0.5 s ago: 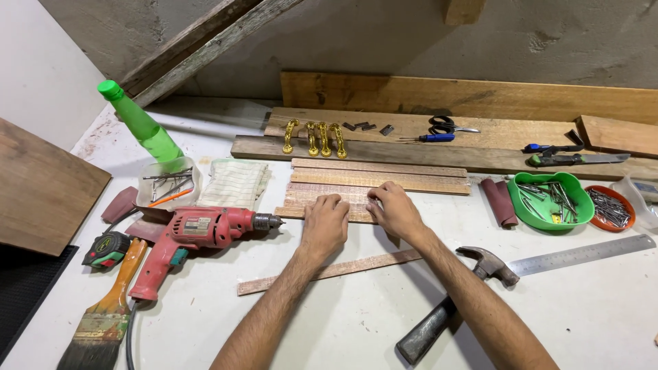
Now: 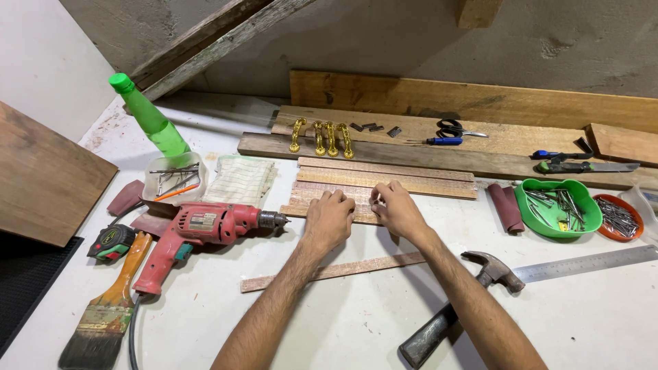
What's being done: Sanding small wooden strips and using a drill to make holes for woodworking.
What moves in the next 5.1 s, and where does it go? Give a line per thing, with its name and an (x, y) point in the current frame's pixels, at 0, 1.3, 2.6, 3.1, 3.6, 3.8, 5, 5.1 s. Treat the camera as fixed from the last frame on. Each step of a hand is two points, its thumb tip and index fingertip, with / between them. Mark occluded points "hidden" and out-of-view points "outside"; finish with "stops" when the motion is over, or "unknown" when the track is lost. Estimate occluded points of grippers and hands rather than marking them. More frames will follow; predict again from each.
long thin wooden strip: (339, 269) (339, 269) (339, 269) (348, 258) (339, 250) (338, 250) (338, 201) (341, 204)
short thin wooden strip: (358, 206) (358, 206) (352, 187) (371, 260) (366, 293) (363, 301) (351, 242) (354, 239)
left hand: (351, 218)/(350, 211) (346, 221)/(349, 214) (343, 232)/(350, 209) (339, 257)/(336, 260) (328, 248)/(332, 240) (328, 246)/(332, 241) (316, 229)/(321, 212) (321, 234)/(325, 216)
right hand: (370, 208)/(375, 202) (378, 206)/(375, 199) (386, 206)/(388, 203) (388, 300)/(396, 294) (385, 331)/(393, 325) (385, 338)/(393, 331) (352, 251)/(352, 231) (354, 249)/(352, 228)

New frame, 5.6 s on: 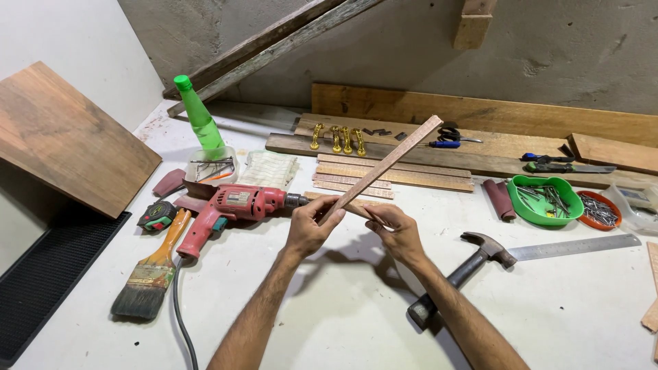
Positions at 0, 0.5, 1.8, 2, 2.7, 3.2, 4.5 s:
long thin wooden strip: (362, 184) (353, 176) (376, 189) (368, 203) (369, 203) (369, 212) (369, 212)
short thin wooden strip: (368, 214) (360, 230) (376, 208) (387, 214) (395, 197) (402, 189) (402, 189)
claw hammer with dark handle: (459, 276) (459, 276) (459, 276) (459, 276) (459, 276) (459, 276) (631, 338)
left hand: (342, 212)/(340, 199) (335, 192)/(336, 187) (358, 208)/(355, 194) (356, 215)/(354, 203) (365, 212)/(362, 201) (389, 242)/(381, 228) (514, 262)/(520, 262)
right hand: (368, 225)/(364, 208) (352, 236)/(353, 215) (369, 211)/(366, 204) (371, 220)/(367, 209) (395, 204)/(385, 200) (409, 231)/(407, 224) (585, 301)/(602, 290)

